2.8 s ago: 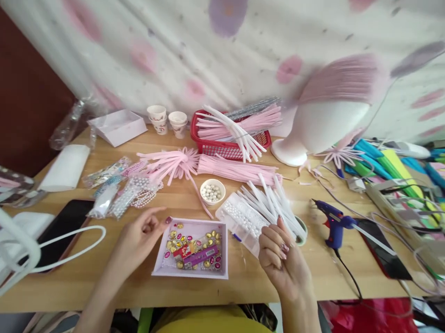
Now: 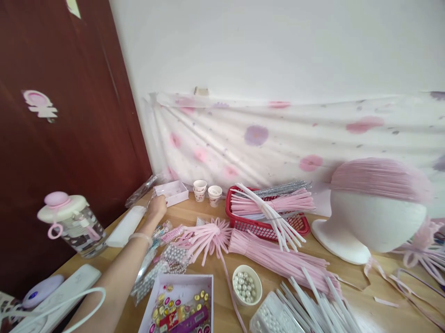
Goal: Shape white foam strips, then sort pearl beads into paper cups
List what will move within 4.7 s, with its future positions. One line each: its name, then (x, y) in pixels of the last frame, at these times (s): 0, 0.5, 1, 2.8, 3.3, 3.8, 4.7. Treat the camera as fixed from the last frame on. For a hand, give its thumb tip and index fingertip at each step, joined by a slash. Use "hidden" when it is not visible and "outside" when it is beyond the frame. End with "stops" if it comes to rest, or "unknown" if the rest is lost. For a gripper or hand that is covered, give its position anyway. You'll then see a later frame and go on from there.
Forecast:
pale lavender tray of small beads and packets: (171, 192) (172, 207) (172, 244) (178, 199) stops
clear plastic bead organizer box: (273, 320) (273, 320) (273, 320) outside outside outside outside
left hand: (174, 201)/(170, 197) (159, 225)/(158, 223) (132, 291)/(141, 278) (165, 210)/(162, 205) outside outside outside

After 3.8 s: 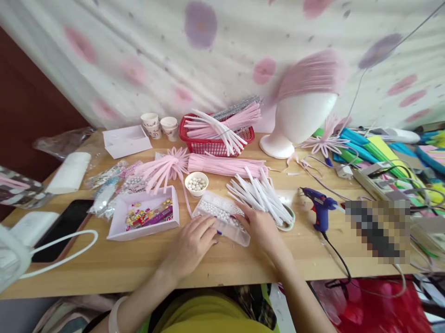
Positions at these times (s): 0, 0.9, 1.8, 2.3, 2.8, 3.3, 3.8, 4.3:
clear plastic bead organizer box: (222, 218) (223, 217) (223, 213) (225, 220) (221, 219) (218, 219) (217, 220) (222, 229)
left hand: (215, 236)/(218, 232) (219, 235)/(228, 226) (224, 232)/(229, 224) (229, 237)/(223, 228) (193, 325)/(198, 315) outside outside outside
right hand: (237, 213)/(235, 205) (232, 238)/(236, 215) (233, 233)/(238, 219) (231, 235)/(241, 222) (232, 233)/(244, 225) (227, 233)/(242, 226) (228, 232)/(244, 224) (235, 217)/(255, 219)

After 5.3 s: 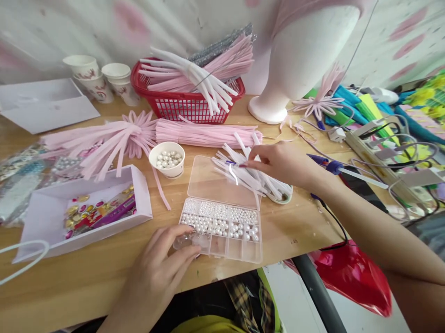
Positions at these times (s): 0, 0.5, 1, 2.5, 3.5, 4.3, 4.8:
handful of white pearl beads: hidden (262, 227) (244, 225) (240, 225) (258, 220) (250, 225) (264, 218)
left hand: (189, 251)/(199, 249) (209, 245)/(221, 244) (241, 241)/(248, 242) (238, 240)/(239, 242) (214, 222)/(215, 228) (229, 229)/(242, 228) (215, 224)/(214, 235)
right hand: (244, 164)/(256, 169) (252, 198)/(267, 201) (241, 198)/(238, 191) (249, 198)/(232, 185) (267, 195)/(253, 183) (256, 195)/(239, 185) (272, 191)/(261, 179)

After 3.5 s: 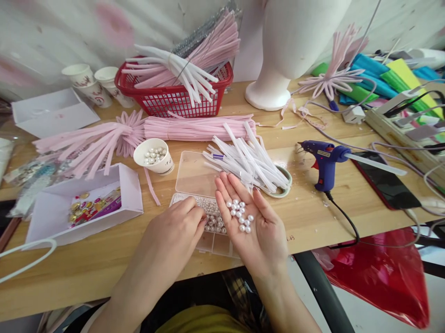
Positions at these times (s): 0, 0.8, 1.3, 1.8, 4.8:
handful of white pearl beads: (240, 215) (228, 220) (247, 212) (264, 208) (246, 212)
left hand: (199, 217)/(202, 222) (206, 223)/(219, 222) (201, 219)/(201, 230) (206, 218)/(200, 232) unknown
right hand: (253, 188)/(233, 175) (239, 188)/(216, 178) (259, 183)/(242, 171) (275, 181)/(262, 166) (250, 183)/(233, 174)

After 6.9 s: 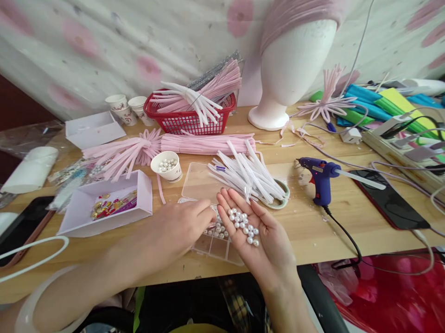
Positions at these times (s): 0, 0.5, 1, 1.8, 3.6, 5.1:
handful of white pearl beads: (244, 226) (235, 222) (238, 215) (237, 215) (239, 214) (242, 213)
right hand: (247, 200)/(231, 190) (239, 197)/(222, 186) (242, 195)/(227, 183) (242, 196)/(226, 185) (243, 193)/(228, 183) (247, 192)/(232, 180)

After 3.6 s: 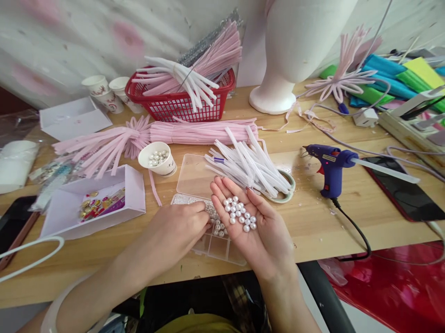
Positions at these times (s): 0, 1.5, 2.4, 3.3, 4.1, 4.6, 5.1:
left hand: (208, 220)/(205, 231) (204, 220)/(206, 234) (199, 217)/(202, 229) (200, 213)/(201, 217) (192, 220)/(199, 231) unknown

